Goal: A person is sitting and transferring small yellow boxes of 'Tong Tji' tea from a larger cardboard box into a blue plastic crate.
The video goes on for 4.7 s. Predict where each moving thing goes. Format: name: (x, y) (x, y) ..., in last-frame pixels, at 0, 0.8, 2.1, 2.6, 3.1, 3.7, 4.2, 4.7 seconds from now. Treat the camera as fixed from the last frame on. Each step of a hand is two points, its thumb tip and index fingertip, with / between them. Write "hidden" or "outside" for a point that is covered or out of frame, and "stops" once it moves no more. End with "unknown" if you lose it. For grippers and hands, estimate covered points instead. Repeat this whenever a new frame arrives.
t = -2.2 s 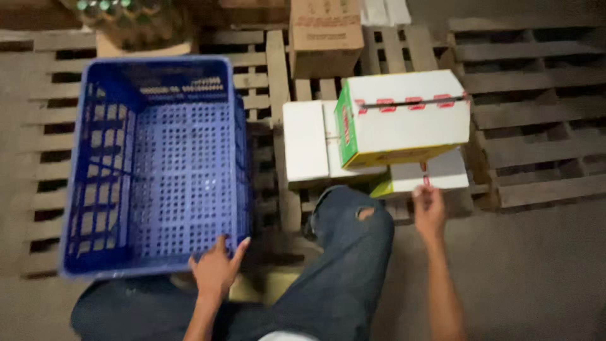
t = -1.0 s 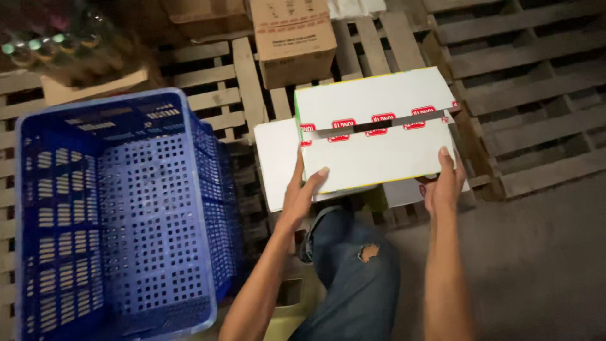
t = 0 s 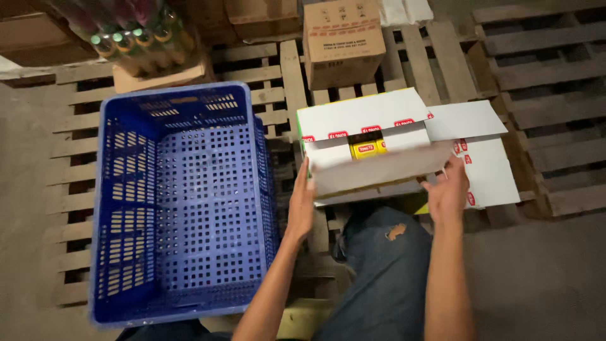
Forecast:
left hand: (312, 179)/(305, 156) (321, 204)/(315, 182) (323, 209)/(321, 187) (357, 197)/(333, 167) (346, 183)/(331, 162) (303, 185)/(290, 168) (303, 179)/(297, 162) (302, 189)/(291, 171)
right hand: (456, 155)/(452, 147) (395, 195)/(405, 190) (343, 112)/(353, 106) (389, 150)/(405, 123) (432, 146)/(431, 137) (423, 151)/(419, 150) (424, 154)/(417, 153) (425, 154)/(426, 149)

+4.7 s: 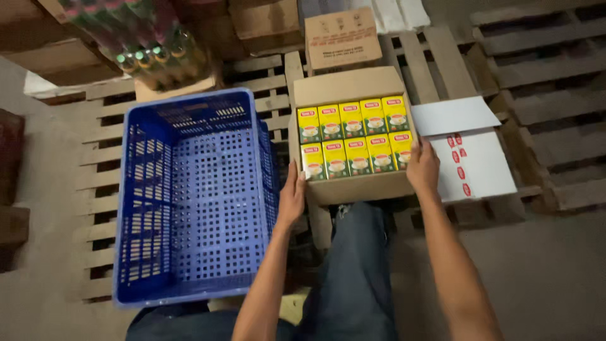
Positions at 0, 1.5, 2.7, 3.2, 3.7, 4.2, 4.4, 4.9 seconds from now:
small yellow tea box: (335, 159) (335, 159) (335, 159) (335, 159) (335, 159) (335, 159) (340, 160) (297, 164)
left hand: (302, 174)/(293, 160) (274, 247)/(257, 225) (271, 235)/(262, 221) (272, 231)/(264, 217) (271, 234)/(264, 220) (270, 232)/(264, 221) (269, 234)/(264, 221) (256, 223)/(241, 202)
right hand: (417, 141)/(419, 138) (371, 185)/(377, 175) (344, 166)/(346, 152) (327, 159)/(339, 148) (325, 159)/(336, 145) (322, 160)/(338, 144) (327, 154)/(343, 138) (296, 156)/(298, 137)

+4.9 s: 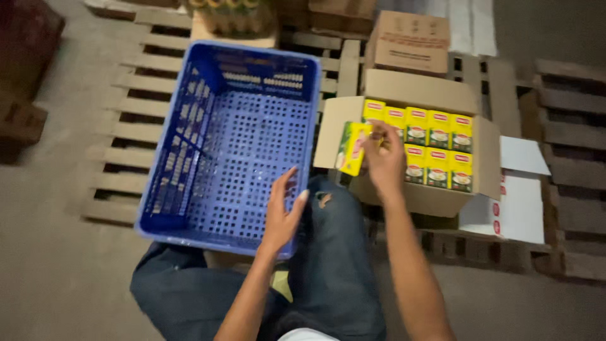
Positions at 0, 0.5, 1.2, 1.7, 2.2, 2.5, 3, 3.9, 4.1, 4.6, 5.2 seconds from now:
small yellow tea box: (354, 149) (265, 156) (293, 108) (291, 103) stops
left hand: (306, 193)/(295, 168) (281, 168)/(258, 149) (289, 113)/(285, 99) (287, 102)/(278, 98) (295, 113)/(278, 91) (291, 109)/(278, 97) (299, 110)/(292, 96) (296, 108)/(294, 98) (292, 110)/(294, 98) (293, 150)/(293, 135) (235, 225)/(230, 207)
right hand: (363, 140)/(371, 122) (279, 157)/(285, 140) (280, 163)/(278, 156) (282, 166)/(278, 159) (277, 162)/(274, 163) (279, 169)/(274, 164) (277, 165)/(272, 163) (278, 168)/(272, 165) (278, 172)/(273, 167) (279, 169)/(276, 157) (388, 147)/(394, 107)

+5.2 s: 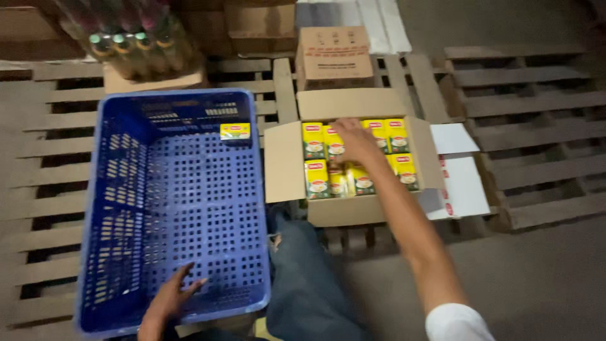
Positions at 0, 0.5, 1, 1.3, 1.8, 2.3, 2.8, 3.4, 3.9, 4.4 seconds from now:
small yellow tea box: (334, 141) (340, 140) (245, 205) (202, 218) (230, 178) (237, 161) (241, 152) stops
left hand: (204, 283)/(194, 263) (201, 267)/(190, 246) (221, 223)/(222, 204) (188, 213)/(185, 205) (220, 177)/(212, 170) (253, 172)/(219, 153) (219, 170)/(235, 135) (222, 169)/(239, 135) (250, 166)/(217, 137) (246, 172)/(211, 138)
right hand: (337, 163)/(332, 124) (337, 166)/(341, 118) (240, 242)/(256, 182) (238, 249)/(237, 234) (237, 236)/(238, 227) (239, 231)/(236, 224) (242, 233)/(237, 228) (245, 238)/(239, 231) (242, 236)/(238, 230) (242, 231)/(239, 225)

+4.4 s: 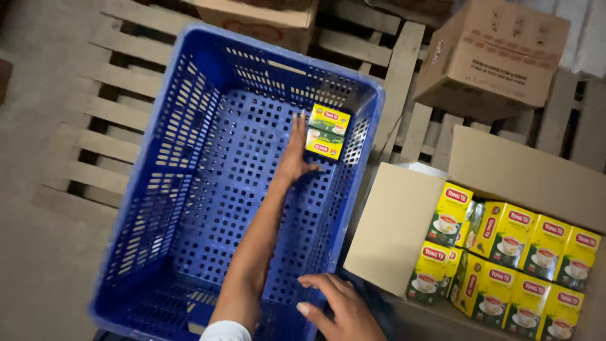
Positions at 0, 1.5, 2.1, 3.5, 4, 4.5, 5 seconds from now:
small yellow tea box: (510, 236) (523, 238) (586, 260) (323, 169) stops
left hand: (323, 171)/(301, 115) (269, 272)/(276, 250) (276, 267)/(278, 247) (312, 163)/(308, 158) (328, 180)/(320, 149) (298, 169)/(337, 151) (325, 183)/(327, 123)
right hand: (302, 304)/(299, 282) (489, 222)/(527, 206) (605, 273)/outside (340, 269)/(341, 246) (338, 269)/(335, 250) (331, 272)/(327, 253) (331, 276)/(327, 257)

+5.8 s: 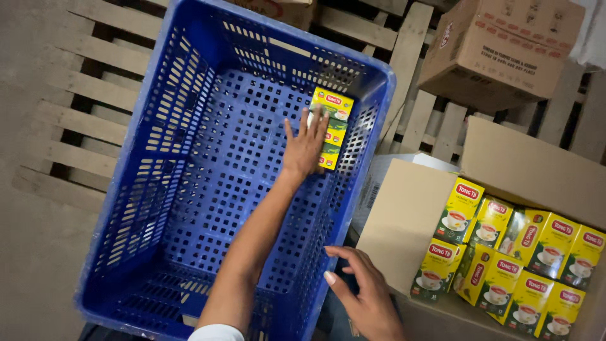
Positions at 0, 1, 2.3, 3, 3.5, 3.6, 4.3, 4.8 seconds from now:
small yellow tea box: (498, 283) (498, 283) (501, 302) (478, 315) (288, 268) (288, 260) (301, 187) (313, 174)
left hand: (326, 174)/(328, 113) (310, 202)/(321, 163) (261, 285)/(260, 254) (267, 291)/(267, 266) (268, 274)/(259, 232) (268, 264)/(257, 223) (293, 183)/(283, 174) (302, 171)/(294, 163)
right hand: (330, 271)/(325, 251) (355, 286)/(352, 269) (512, 302)/(529, 273) (519, 328)/(534, 303) (311, 271)/(310, 249) (309, 266)/(308, 243) (361, 195)/(378, 175) (342, 198)/(354, 176)

